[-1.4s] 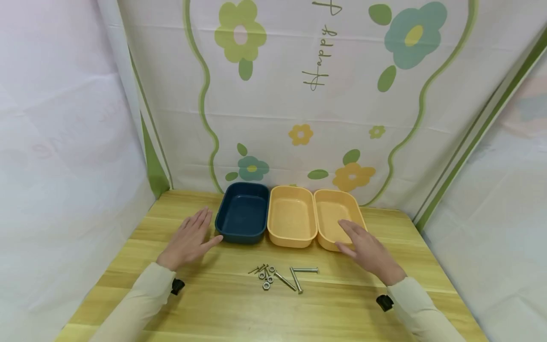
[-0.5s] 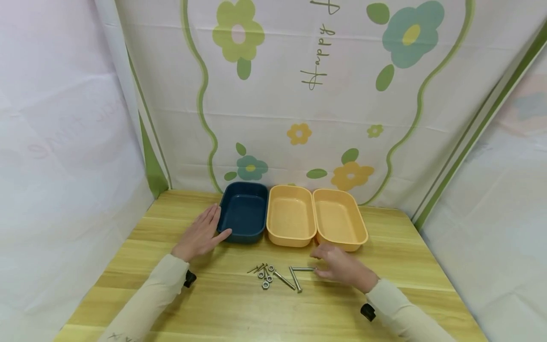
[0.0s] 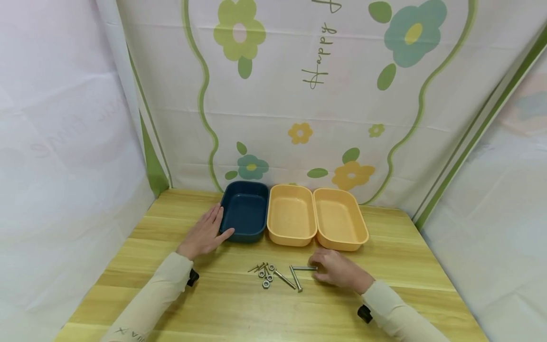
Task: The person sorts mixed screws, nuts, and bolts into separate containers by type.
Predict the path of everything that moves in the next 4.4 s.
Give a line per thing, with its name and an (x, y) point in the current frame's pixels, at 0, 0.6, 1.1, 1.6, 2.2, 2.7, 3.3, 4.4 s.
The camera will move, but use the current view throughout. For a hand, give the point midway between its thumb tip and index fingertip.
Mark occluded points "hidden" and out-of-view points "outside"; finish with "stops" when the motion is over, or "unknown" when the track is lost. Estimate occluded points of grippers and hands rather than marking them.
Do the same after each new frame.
long silver bolt: (305, 269) (306, 269) (306, 268) (310, 266) (310, 261) (302, 249) (284, 233) (251, 217)
right hand: (311, 274) (311, 274) (314, 274) (317, 271) (317, 265) (311, 252) (293, 236) (257, 219)

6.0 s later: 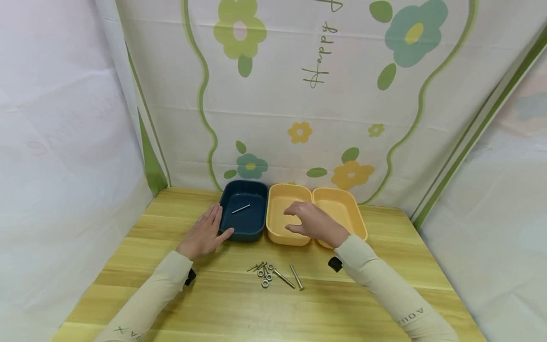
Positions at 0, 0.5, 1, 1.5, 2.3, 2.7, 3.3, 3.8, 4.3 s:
long silver bolt: (297, 277) (297, 277) (297, 277) (297, 277) (298, 272) (298, 270) (300, 264) (298, 251) (285, 237)
right hand: (284, 223) (296, 243) (301, 263) (299, 279) (302, 282) (305, 278) (308, 268) (304, 255) (292, 240)

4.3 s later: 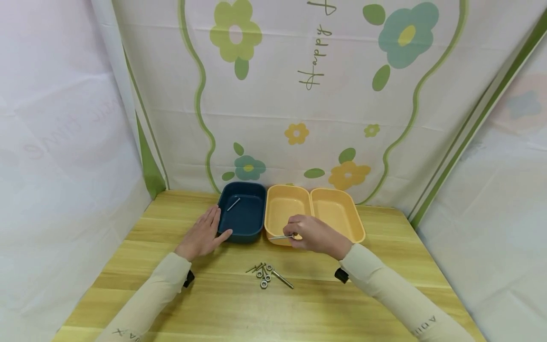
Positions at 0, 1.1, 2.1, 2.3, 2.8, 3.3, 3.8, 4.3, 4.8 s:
long silver bolt: (283, 237) (254, 211) (242, 219) (240, 228) (243, 231) stops
right hand: (290, 241) (258, 213) (243, 221) (243, 219) (255, 213) (271, 220) (281, 241) (283, 264) (283, 280)

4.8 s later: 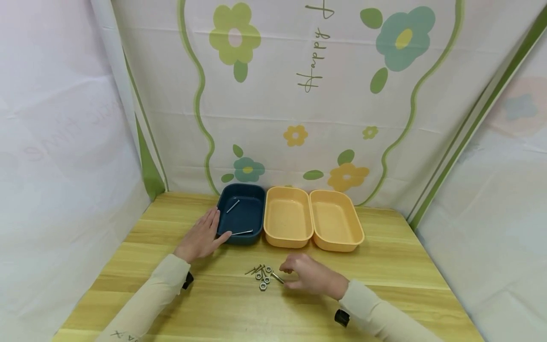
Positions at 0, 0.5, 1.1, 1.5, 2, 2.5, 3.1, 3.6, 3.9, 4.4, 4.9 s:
long silver bolt: (281, 280) (282, 280) (283, 282) (287, 278) (289, 262) (282, 246) (274, 231) (265, 218) (260, 216) (248, 220) (243, 222)
right hand: (282, 281) (280, 289) (287, 289) (291, 284) (293, 267) (287, 251) (278, 235) (268, 223) (263, 220) (250, 224) (245, 224)

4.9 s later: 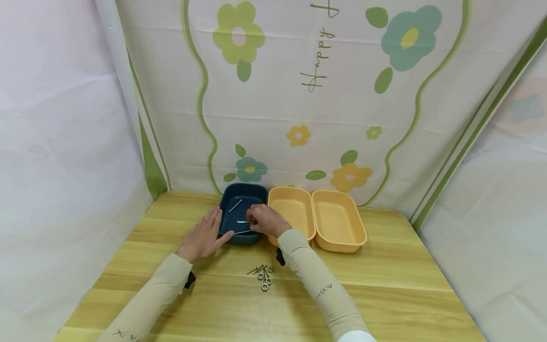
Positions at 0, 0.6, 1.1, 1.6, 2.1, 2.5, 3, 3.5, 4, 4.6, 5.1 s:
long silver bolt: (246, 222) (259, 210) stops
right hand: (248, 224) (257, 213) (277, 210) (297, 214) (304, 223) (307, 227) stops

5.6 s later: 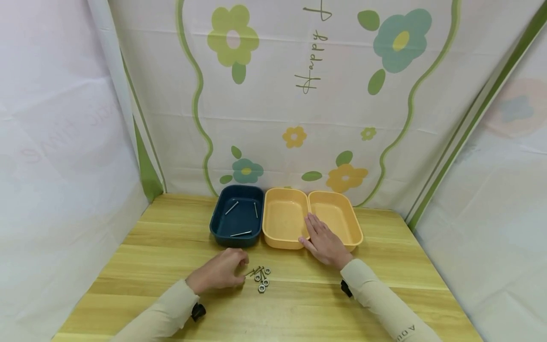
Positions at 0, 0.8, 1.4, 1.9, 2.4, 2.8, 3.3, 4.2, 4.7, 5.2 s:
small brass screw: (249, 274) (249, 272) (250, 271) (249, 270) (251, 263) (256, 247) (267, 224) (281, 215) (279, 219) hidden
left hand: (246, 275) (247, 276) (246, 275) (242, 275) (244, 267) (251, 251) (262, 228) (277, 218) (280, 214) (270, 219)

